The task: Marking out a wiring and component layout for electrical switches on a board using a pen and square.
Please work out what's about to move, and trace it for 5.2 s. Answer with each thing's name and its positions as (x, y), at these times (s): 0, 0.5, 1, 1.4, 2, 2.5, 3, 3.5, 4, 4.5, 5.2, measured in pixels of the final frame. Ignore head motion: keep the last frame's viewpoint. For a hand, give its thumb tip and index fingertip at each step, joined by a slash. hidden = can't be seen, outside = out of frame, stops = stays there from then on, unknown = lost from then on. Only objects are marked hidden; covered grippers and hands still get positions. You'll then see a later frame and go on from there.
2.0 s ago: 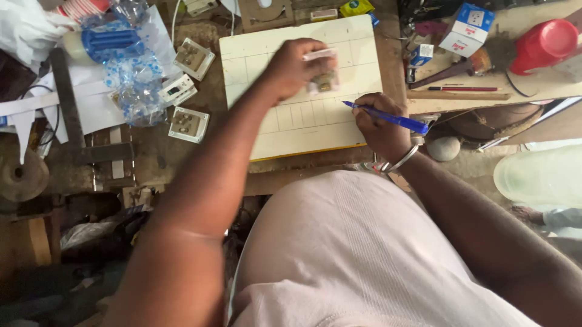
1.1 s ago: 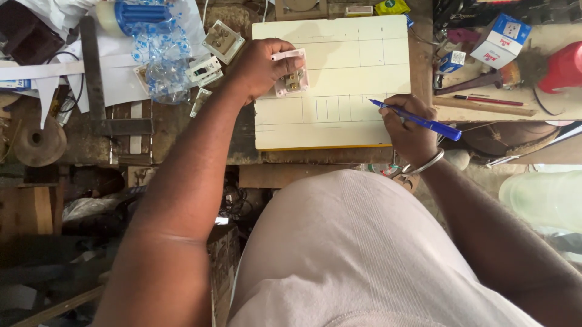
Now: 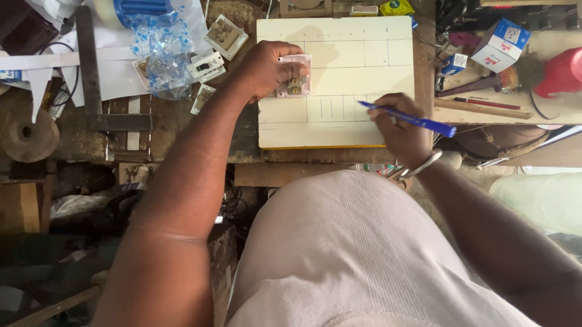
pinkish-white electrical socket: (294, 76) (294, 77) (294, 77) (294, 76) (295, 77) (294, 77) (294, 77) (294, 77) (293, 77) (293, 77) (124, 115)
blue pen: (409, 118) (348, 112) (343, 112) (340, 113) (343, 113) (325, 110) (322, 111) (322, 110) (319, 112) (327, 109) (336, 100)
left hand: (308, 72)/(303, 55) (309, 74)/(303, 55) (310, 72)/(305, 55) (308, 71)/(304, 53) (309, 73)/(304, 53) (308, 73)/(304, 54) (308, 72)/(304, 53) (307, 72)/(303, 53) (308, 74)/(302, 54) (306, 74)/(302, 53) (108, 113)/(109, 122)
right hand: (376, 113)/(378, 106) (318, 109)/(321, 105) (316, 108)/(318, 102) (314, 107)/(317, 103) (315, 109)/(318, 104) (302, 109)/(304, 101) (299, 110)/(302, 102) (298, 112)/(300, 103) (295, 111)/(298, 102) (300, 111)/(305, 103) (310, 92)/(308, 84)

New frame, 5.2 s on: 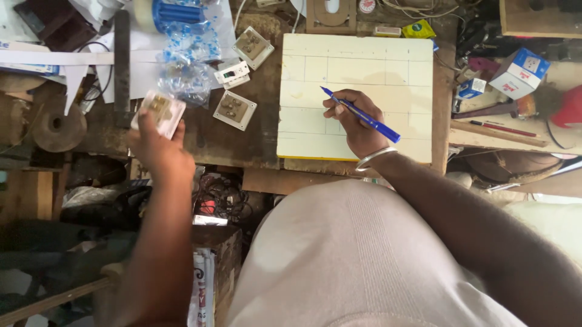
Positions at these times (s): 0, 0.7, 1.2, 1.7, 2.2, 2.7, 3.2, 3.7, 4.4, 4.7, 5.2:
pinkish-white electrical socket: (159, 114) (190, 105) stops
blue pen: (361, 114) (470, 135) (433, 157) (428, 162) (431, 163) (431, 162) (430, 161) (433, 169) (418, 156) (424, 145) (430, 161)
dark metal try square: (122, 74) (122, 74) (119, 67) (125, 72) (237, 72) (409, 112) (419, 110) stops
left hand: (144, 111)/(142, 119) (156, 117)/(152, 125) (138, 104)/(100, 126) (110, 111)/(113, 127) (203, 115)/(184, 107) (327, 166)/(353, 155) (343, 173)/(366, 156) (344, 174)/(366, 155) (344, 170)/(366, 155) (343, 170)/(366, 154) (347, 176)/(367, 156)
right hand: (337, 105)/(335, 98) (452, 113)/(456, 102) (417, 149)/(430, 130) (412, 155)/(426, 135) (415, 155)/(430, 136) (415, 156)/(430, 138) (414, 155)/(429, 138) (411, 155)/(407, 143) (397, 143)/(396, 136) (400, 139)/(398, 134) (408, 151)/(406, 143)

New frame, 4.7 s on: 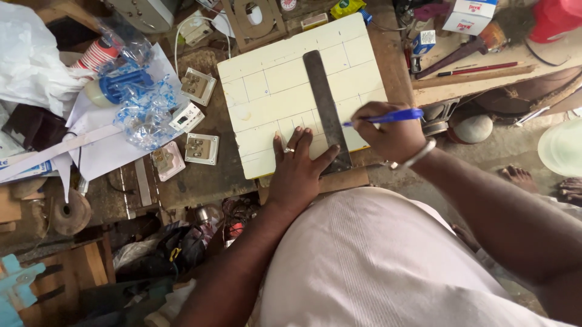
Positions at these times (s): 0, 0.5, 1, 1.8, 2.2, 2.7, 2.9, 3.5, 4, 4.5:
blue pen: (385, 118) (398, 131) (397, 135) (383, 117) (400, 134) (397, 137) (396, 138) (405, 145) stops
dark metal try square: (326, 110) (329, 109) (329, 108) (328, 110) (330, 109) (343, 106) stops
left hand: (321, 169)/(336, 146) (326, 173)/(338, 147) (328, 170)/(338, 145) (323, 167)/(339, 146) (325, 167)/(341, 146) (338, 171)/(352, 144) (337, 168)/(353, 144) stops
right hand: (358, 121)/(356, 117) (372, 130)/(368, 122) (368, 134)/(366, 126) (355, 116)/(353, 109) (384, 130)/(385, 109) (379, 137)/(383, 116) (378, 138)/(381, 116) (376, 140)/(376, 125) (378, 138)/(378, 130) (377, 140)/(376, 130)

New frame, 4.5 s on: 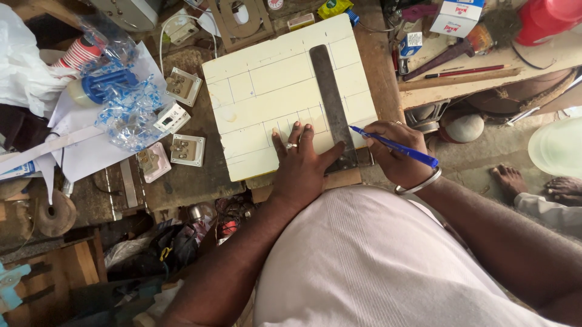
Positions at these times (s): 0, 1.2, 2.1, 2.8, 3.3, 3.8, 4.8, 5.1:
blue pen: (396, 145) (403, 141) (399, 144) (402, 121) (415, 128) (412, 121) stops
dark metal try square: (333, 105) (332, 106) (333, 106) (334, 107) (263, 106) (236, 90) stops
left hand: (330, 163)/(343, 143) (327, 166)/(343, 143) (325, 162)/(342, 142) (331, 174)/(346, 141) (276, 165)/(275, 135) (266, 150)/(251, 121) stops
right hand: (367, 140)/(367, 130) (374, 137)/(374, 125) (371, 141)/(371, 129) (368, 117)/(368, 110) (376, 125)/(378, 117) (369, 125)/(372, 120) (368, 123)/(372, 119) (369, 120)/(373, 116)

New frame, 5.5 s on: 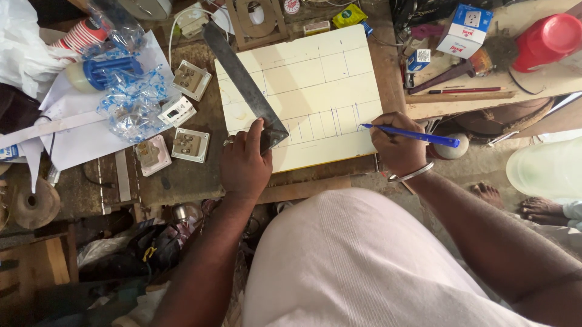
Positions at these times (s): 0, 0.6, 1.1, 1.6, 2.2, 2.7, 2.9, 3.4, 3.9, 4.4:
blue pen: (412, 134) (410, 96) (410, 96) (408, 96) (407, 97) (405, 97) (406, 97) (406, 94) stops
right hand: (374, 129)/(377, 125) (372, 107)/(371, 102) stops

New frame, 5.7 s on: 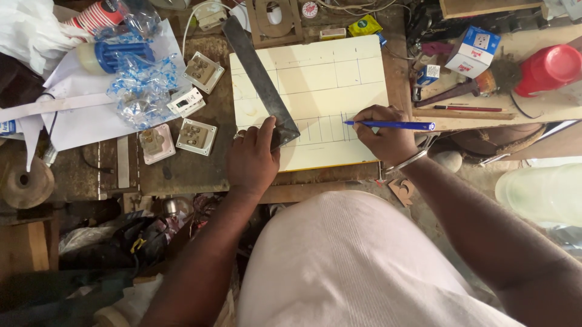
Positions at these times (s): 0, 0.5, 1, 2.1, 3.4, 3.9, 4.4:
blue pen: (391, 124) (391, 124) (392, 124) (399, 139) (394, 138) (399, 138) (401, 138)
right hand: (358, 127)/(358, 120) (360, 123)/(361, 118) (360, 119)/(362, 114) (363, 141)/(363, 135) (360, 140)/(360, 134) (363, 141)/(363, 136) (366, 142)/(366, 138)

